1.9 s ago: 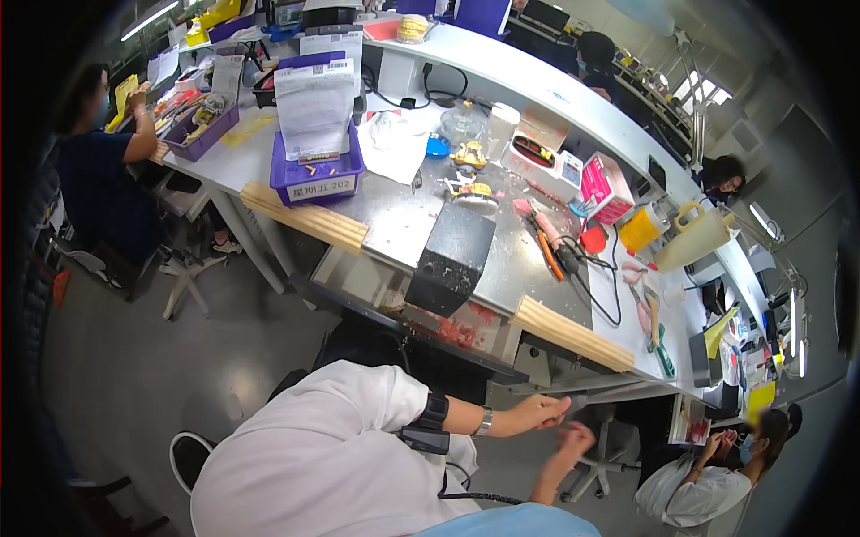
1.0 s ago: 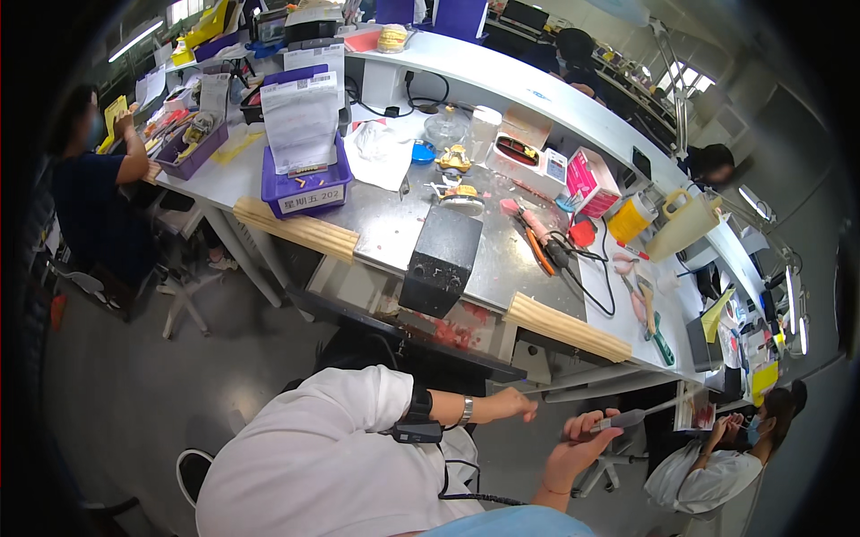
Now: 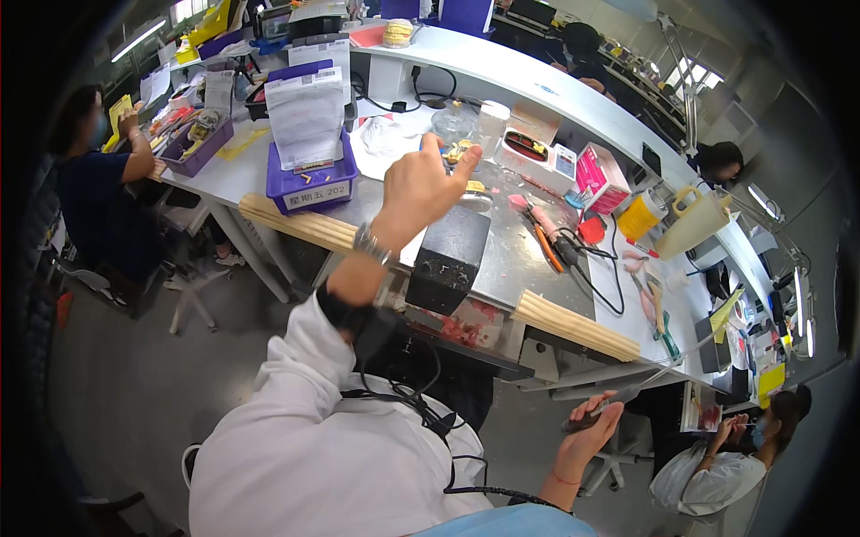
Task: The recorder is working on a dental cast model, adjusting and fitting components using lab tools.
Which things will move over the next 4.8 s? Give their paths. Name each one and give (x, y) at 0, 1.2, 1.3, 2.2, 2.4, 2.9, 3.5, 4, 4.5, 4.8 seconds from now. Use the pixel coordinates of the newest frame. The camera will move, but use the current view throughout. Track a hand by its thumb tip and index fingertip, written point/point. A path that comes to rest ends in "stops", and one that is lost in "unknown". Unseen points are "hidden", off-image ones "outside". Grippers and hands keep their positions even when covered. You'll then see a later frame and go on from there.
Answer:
gray air nozzle with clear hose: (593, 419) (615, 417) (618, 420) (614, 481) (617, 481) (620, 476) (615, 471) (610, 467) stops
articulator with yellow dental casts: (469, 173) (506, 167) (518, 173) (555, 454) (556, 453) (556, 449) (556, 443) (550, 447) stops
left hand: (476, 155)/(437, 163) (499, 206)/(481, 174) (506, 214)/(491, 178) (510, 481)/(528, 453) (513, 482)/(531, 455) (513, 484)/(526, 456) (533, 456)/(526, 454) (531, 462)/(523, 457) stops
right hand: (620, 402)/(606, 392) (631, 412)/(620, 401) (633, 415)/(623, 403) (648, 490)/(603, 487) (653, 488)/(607, 485) (655, 487)/(609, 481) (651, 478)/(605, 477) (648, 473)/(604, 473) stops

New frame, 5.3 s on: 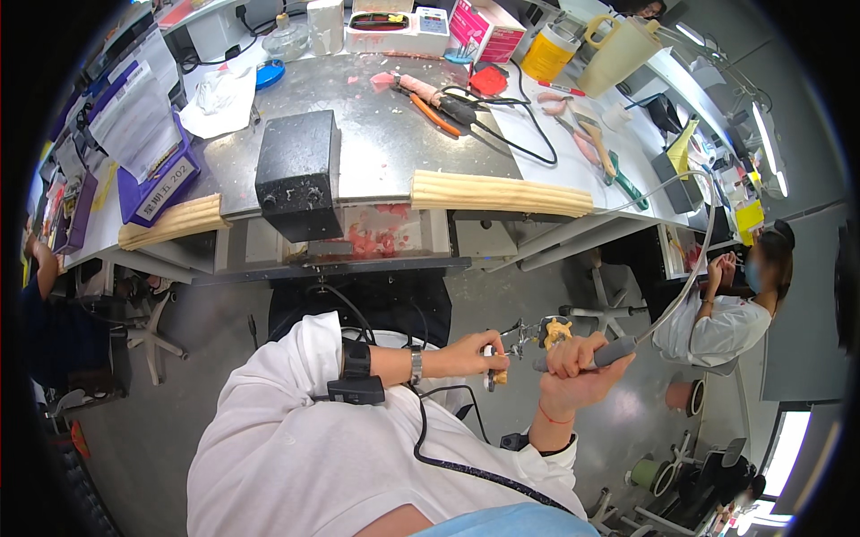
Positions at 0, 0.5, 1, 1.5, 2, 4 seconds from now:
gray air nozzle with clear hose: (590, 357) (586, 353) (581, 353) (573, 353) (568, 351) (560, 352)
right hand: (636, 355)/(585, 365) (633, 351)/(583, 362) (626, 350)/(575, 359) (616, 348)/(566, 358) (610, 345)/(560, 357) (603, 348)/(553, 361)

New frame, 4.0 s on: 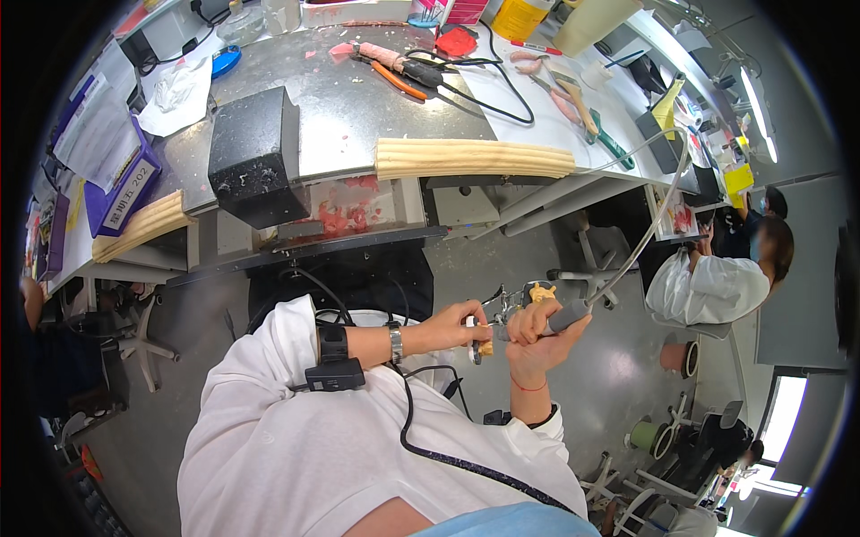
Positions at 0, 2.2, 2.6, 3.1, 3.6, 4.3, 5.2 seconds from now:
gray air nozzle with clear hose: (548, 322) hidden (546, 323) (545, 324) (549, 323) (533, 319) (499, 307)
articulator with yellow dental casts: (507, 307) (505, 308) (504, 309) (505, 307) (506, 308) (496, 308) (469, 318)
left hand: (492, 334)/(481, 329) (491, 335)/(480, 331) (490, 335)/(481, 331) (488, 334)/(477, 330) (486, 335)/(476, 330) (483, 334)/(473, 329) (471, 331)/(460, 328)

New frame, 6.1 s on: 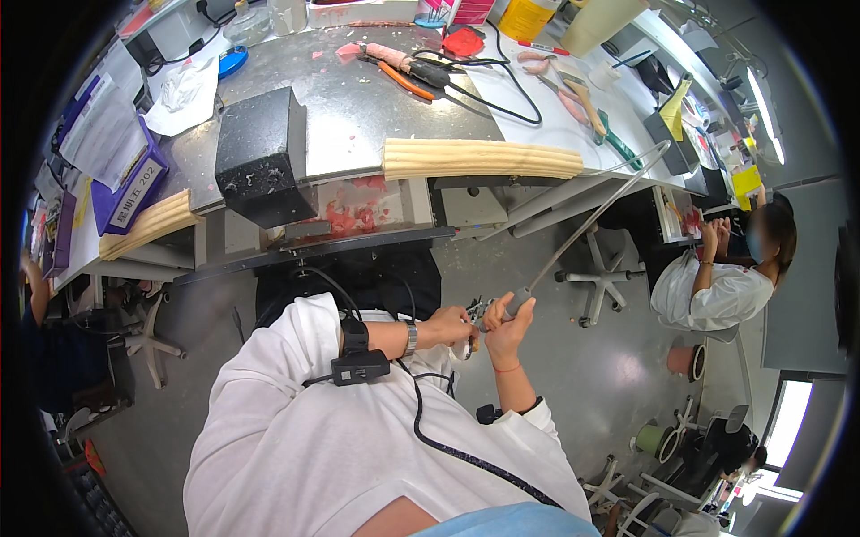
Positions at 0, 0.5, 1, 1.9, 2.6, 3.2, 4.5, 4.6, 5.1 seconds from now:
articulator with yellow dental casts: (476, 320) (476, 319) (477, 318) (475, 319) (477, 318) (463, 275) (268, 59) (267, 50) (259, 49)
left hand: (479, 335)/(466, 329) (479, 336)/(467, 331) (479, 337)/(467, 329) (478, 336)/(465, 329) (480, 336)/(467, 328) (435, 320)/(419, 306) (246, 38)/(244, 27) (251, 33)/(258, 23) (242, 37)/(253, 30)
right hand: (535, 299)/(502, 315) (538, 297)/(504, 310) (545, 292)/(510, 310) (547, 290)/(512, 308) (548, 291)/(514, 308) (522, 272)/(496, 269) (275, 43)/(269, 39) (302, 41)/(303, 29) (473, 60)/(476, 58)

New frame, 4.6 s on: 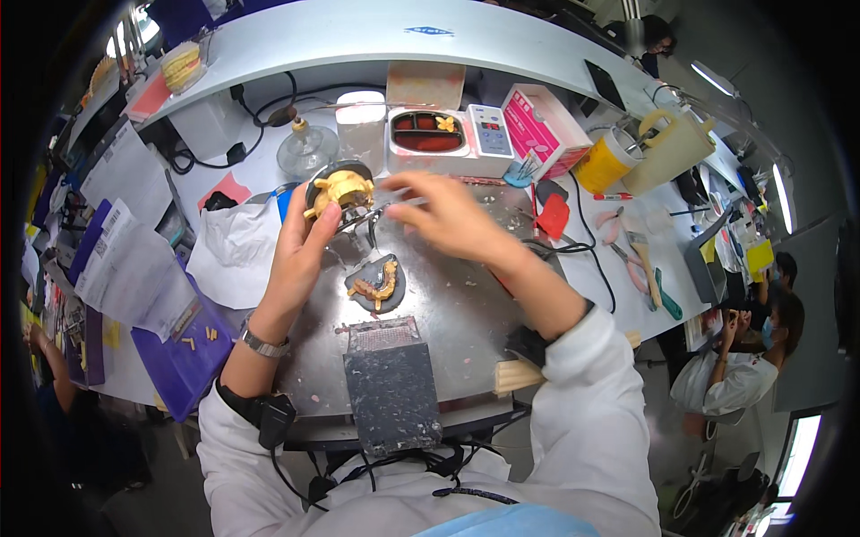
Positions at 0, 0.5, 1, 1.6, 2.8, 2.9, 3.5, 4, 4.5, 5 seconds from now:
articulator with yellow dental casts: (356, 234) (354, 245) (369, 251) (388, 270) (348, 252) (347, 253) (348, 253) (345, 257) (360, 261) (357, 259)
red articulating paper: (551, 216) (550, 212) (391, 305) (407, 316) (385, 251) (385, 251) (385, 251) hidden hidden hidden
pink and black rotary handpiece: (506, 254) (506, 254) (506, 254) (506, 254) (522, 258) (526, 267) (498, 286) (467, 316) stops
left hand: (333, 206)/(333, 177) (332, 230)/(330, 192) (380, 272)/(372, 206) (398, 311)/(424, 268) (345, 261)/(329, 209) (345, 262)/(330, 209) (353, 273)/(335, 215) (357, 300)/(329, 216) (325, 347)/(341, 270) (331, 341)/(349, 271)
right hand: (391, 211)/(387, 187) (556, 229)/(558, 225) (438, 329)/(426, 315) (442, 330)/(431, 317) (527, 255)/(528, 249) (537, 260)/(535, 252) (508, 297)/(503, 278) (429, 311)/(449, 293) (427, 312)/(443, 295) (428, 316)/(443, 301)

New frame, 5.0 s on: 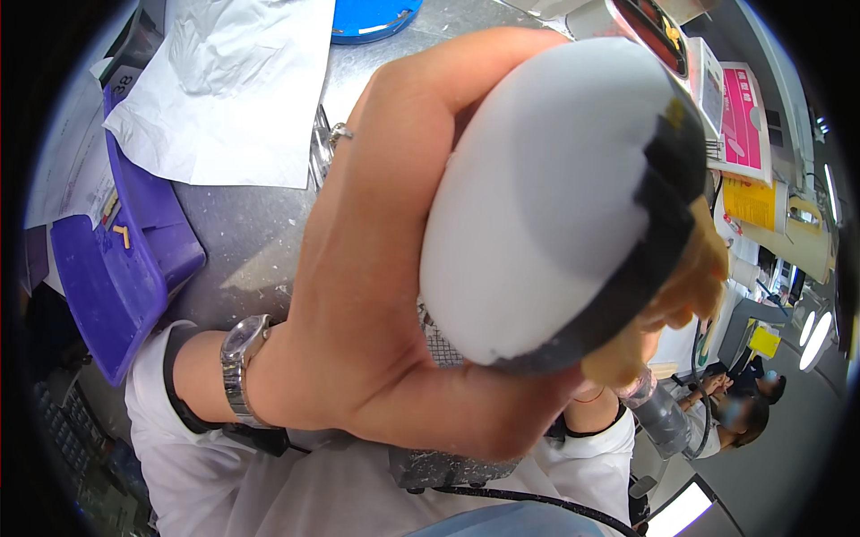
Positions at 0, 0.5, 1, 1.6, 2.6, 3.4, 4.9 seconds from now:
articulator with yellow dental casts: (567, 217) (554, 163) (576, 206) (551, 208) (559, 184) (563, 222) (564, 221)
red articulating paper: hidden (593, 201) (564, 286) (559, 300) (615, 228) hidden hidden
pink and black rotary handpiece: (648, 399) (619, 316) (602, 403) (615, 402) (691, 346) (649, 379) (644, 384)
left hand: (443, 435)/(499, 203) (583, 258)/(497, 61) (551, 274)/(602, 102) (532, 288)/(616, 224) (568, 270)/(483, 51) (420, 330)/(412, 126) (528, 273)/(464, 58)
right hand: (563, 313)/(599, 308) (578, 243)/(603, 228) (550, 322)/(588, 330) (564, 331)/(594, 331) (660, 311)/(662, 247) (581, 312)/(606, 298) (583, 327)/(607, 304)

